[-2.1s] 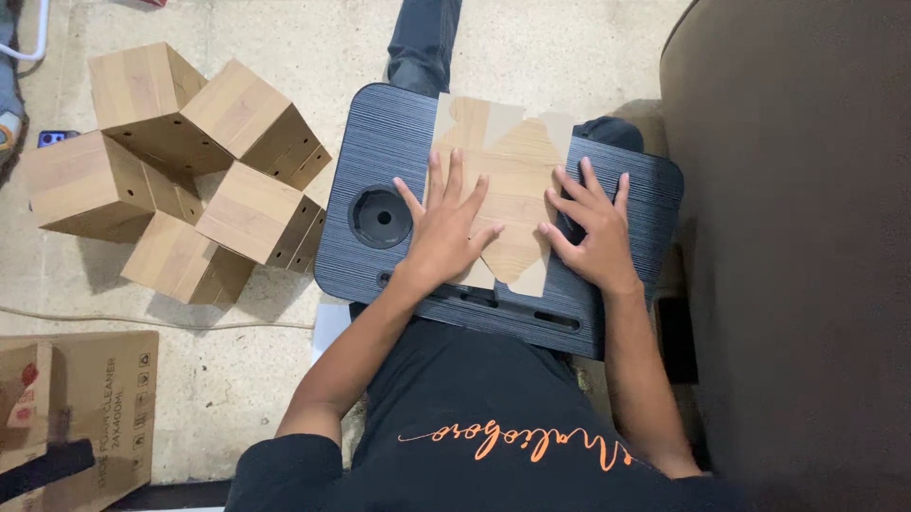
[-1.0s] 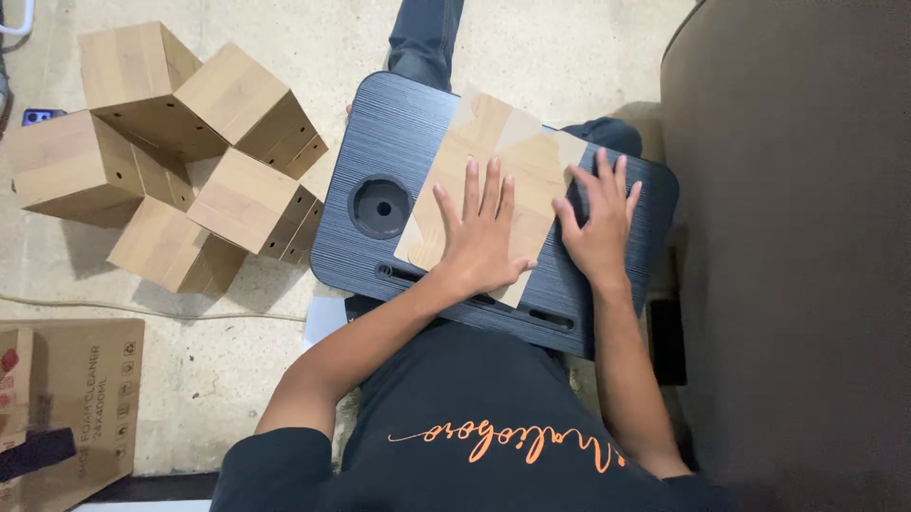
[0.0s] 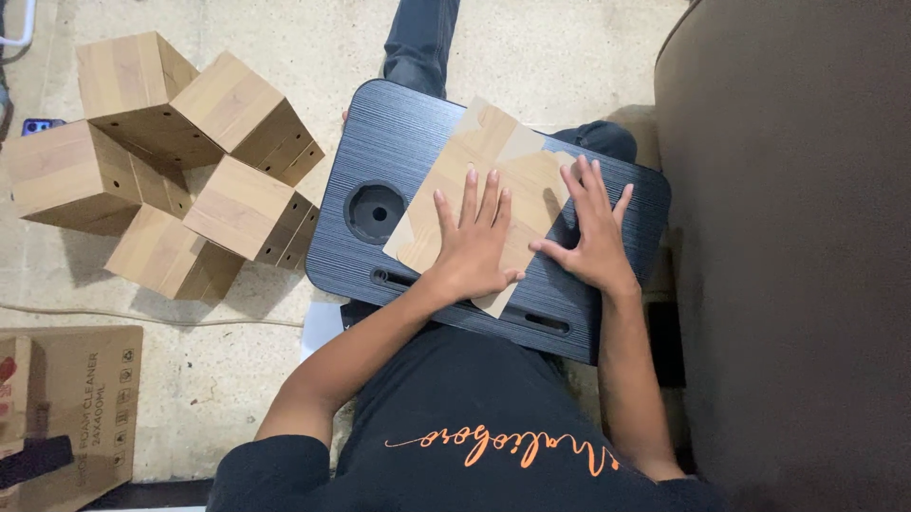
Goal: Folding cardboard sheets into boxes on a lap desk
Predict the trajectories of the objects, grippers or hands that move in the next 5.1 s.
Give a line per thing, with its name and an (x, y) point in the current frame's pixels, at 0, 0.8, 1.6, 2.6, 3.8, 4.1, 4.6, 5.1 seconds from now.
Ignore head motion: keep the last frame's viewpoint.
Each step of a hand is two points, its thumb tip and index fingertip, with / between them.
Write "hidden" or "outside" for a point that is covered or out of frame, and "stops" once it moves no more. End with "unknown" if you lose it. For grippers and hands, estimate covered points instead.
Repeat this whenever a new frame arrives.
die-cut wood-print cardboard sheet: (481, 203) (478, 202) (472, 199) (498, 111) (482, 146) (502, 156) stops
left hand: (520, 279)/(505, 194) (525, 279)/(509, 195) (489, 251)/(459, 147) (485, 157)/(483, 115) (475, 262)/(475, 270) (486, 274)/(475, 263) (503, 267)/(506, 227) (505, 272)/(505, 218)
right hand: (528, 248)/(560, 170) (553, 207)/(552, 176) (544, 210)/(556, 179) (550, 212)/(571, 173) (523, 227)/(583, 159) (508, 244)/(557, 166) (500, 251)/(523, 190) (510, 229)/(532, 184)

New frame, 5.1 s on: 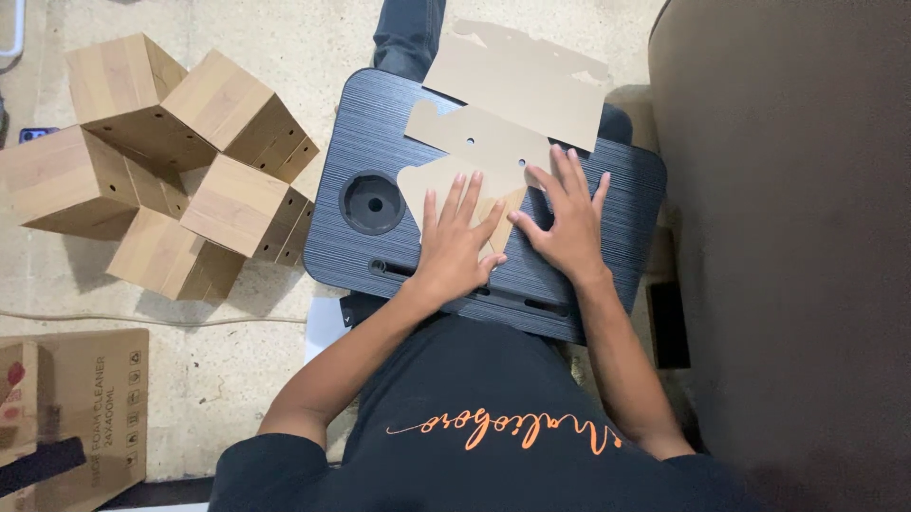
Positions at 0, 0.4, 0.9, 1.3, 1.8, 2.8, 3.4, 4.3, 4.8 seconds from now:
left hand: (503, 260)/(501, 206) (503, 261)/(502, 209) (497, 252)/(497, 218) (498, 257)/(506, 211) (482, 234)/(479, 223) (487, 239)/(498, 194) (491, 238)/(498, 201) (479, 250)/(497, 206) (478, 263)/(492, 210)
right hand: (507, 217)/(527, 171) (525, 196)/(538, 166) (504, 221)/(528, 172) (526, 195)/(533, 170) (550, 196)/(552, 177) (513, 212)/(535, 197) (510, 209)/(511, 196) (493, 229)/(507, 183) (490, 230)/(499, 190)

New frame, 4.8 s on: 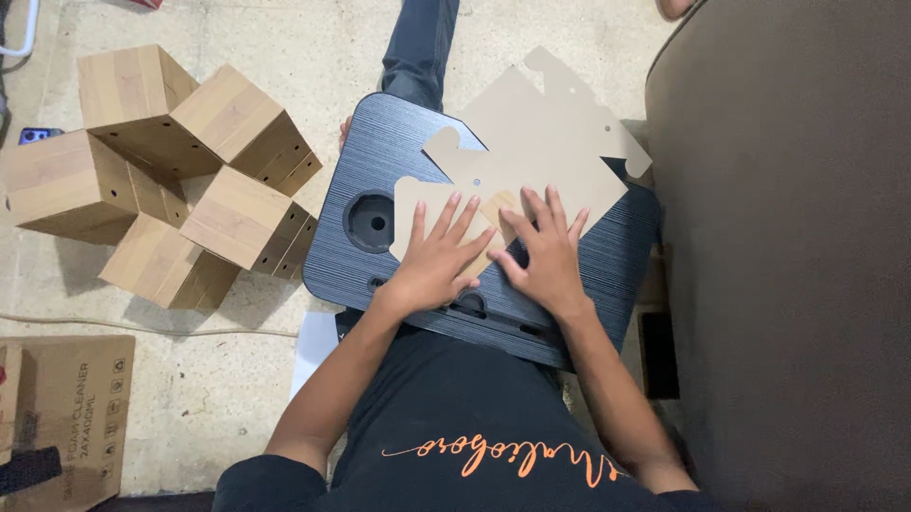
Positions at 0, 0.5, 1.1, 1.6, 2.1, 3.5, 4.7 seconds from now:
right hand: (490, 253)/(501, 215) (484, 257)/(491, 226) (480, 263)/(492, 223) (498, 237)/(493, 222) (484, 253)/(492, 221) (482, 260)/(491, 219) (497, 239)/(510, 209)

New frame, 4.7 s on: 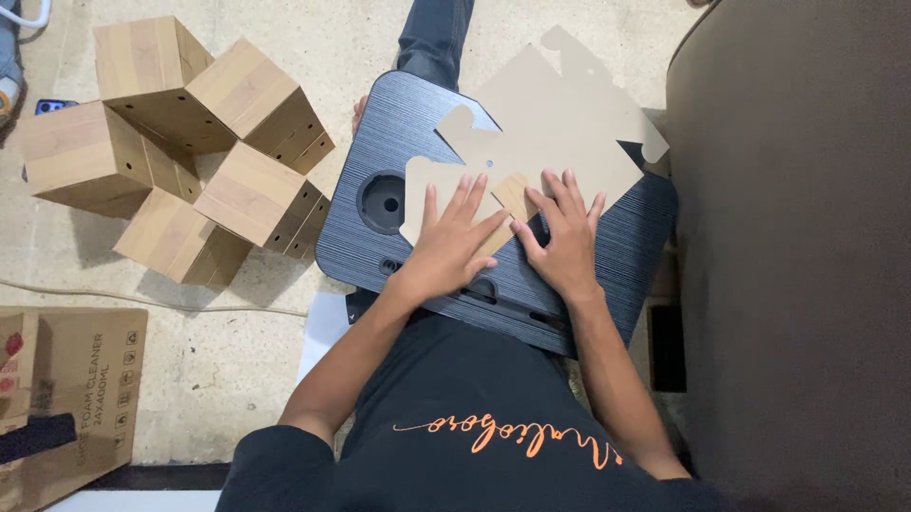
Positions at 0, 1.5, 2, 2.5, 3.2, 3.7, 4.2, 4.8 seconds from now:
left hand: (494, 264)/(506, 213) (502, 273)/(519, 227) (486, 258)/(517, 230) (484, 259)/(516, 229) (490, 244)/(516, 214) (493, 236)/(508, 208) (496, 240)/(507, 208) (473, 235)/(504, 210)
right hand: (510, 224)/(525, 194) (519, 214)/(532, 187) (529, 208)/(533, 191) (538, 205)/(545, 187) (521, 210)/(541, 184) (500, 233)/(521, 183) (495, 234)/(519, 186) (488, 233)/(512, 180)

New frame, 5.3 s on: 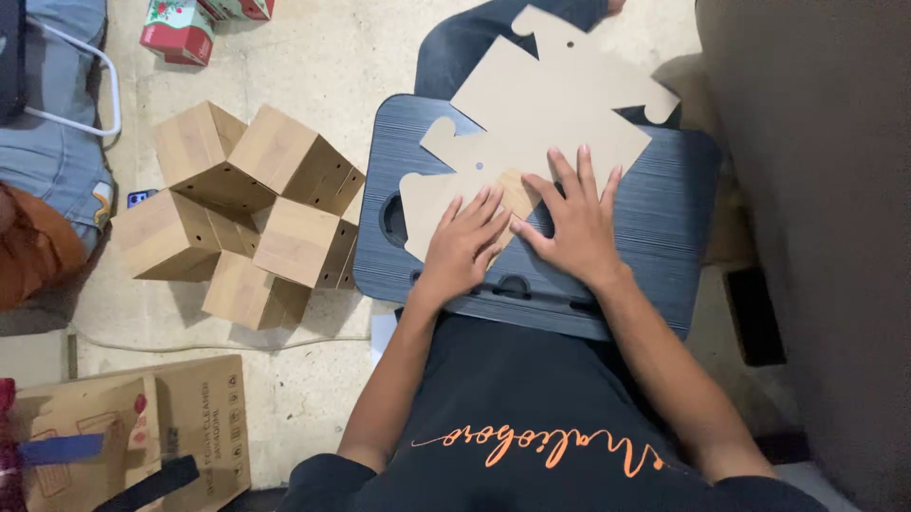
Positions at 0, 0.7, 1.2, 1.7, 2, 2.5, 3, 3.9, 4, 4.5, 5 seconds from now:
die-cut wood-print cardboard sheet: (527, 138) (524, 142) (524, 144) (527, 142) (528, 139) (531, 143) (528, 164) (522, 174) stops
left hand: (499, 249)/(513, 211) (502, 249)/(514, 213) (486, 244)/(511, 210) (502, 268)/(512, 214) (504, 281)/(514, 217) (501, 269)/(514, 218) (473, 275)/(497, 218) (505, 234)/(500, 191) stops
right hand: (512, 229)/(525, 180) (510, 237)/(528, 181) (510, 236)/(529, 181) (514, 232)/(531, 182) (515, 229)/(531, 181) (531, 214)/(533, 181) (515, 234)/(519, 213) (515, 229)/(516, 215) (518, 226)/(516, 215) (526, 222)/(516, 210) (540, 221)/(516, 210)

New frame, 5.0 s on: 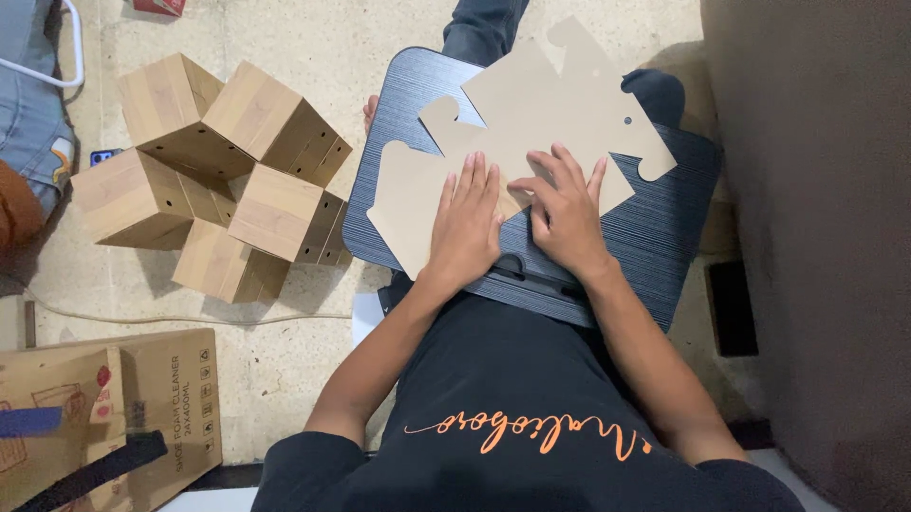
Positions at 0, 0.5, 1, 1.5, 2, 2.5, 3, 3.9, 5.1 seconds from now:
die-cut wood-print cardboard sheet: (518, 149) (518, 149) (519, 147) (502, 139) (504, 141) (504, 147) (516, 150) (503, 154) (500, 151)
left hand: (501, 218)/(495, 167) (511, 220)/(496, 172) (511, 219)/(497, 172) (503, 209)/(482, 165) (504, 213)/(483, 167) (503, 217)/(487, 166) (534, 219)/(523, 156) (562, 250)/(553, 166) (526, 195)/(527, 164)
right hand: (534, 202)/(510, 189) (533, 206)/(513, 186) (537, 202)/(514, 188) (539, 186)/(551, 162) (537, 185)/(548, 165) (555, 180)/(562, 167) (562, 180)/(565, 174) (587, 173)/(583, 170) (532, 192)/(559, 156)

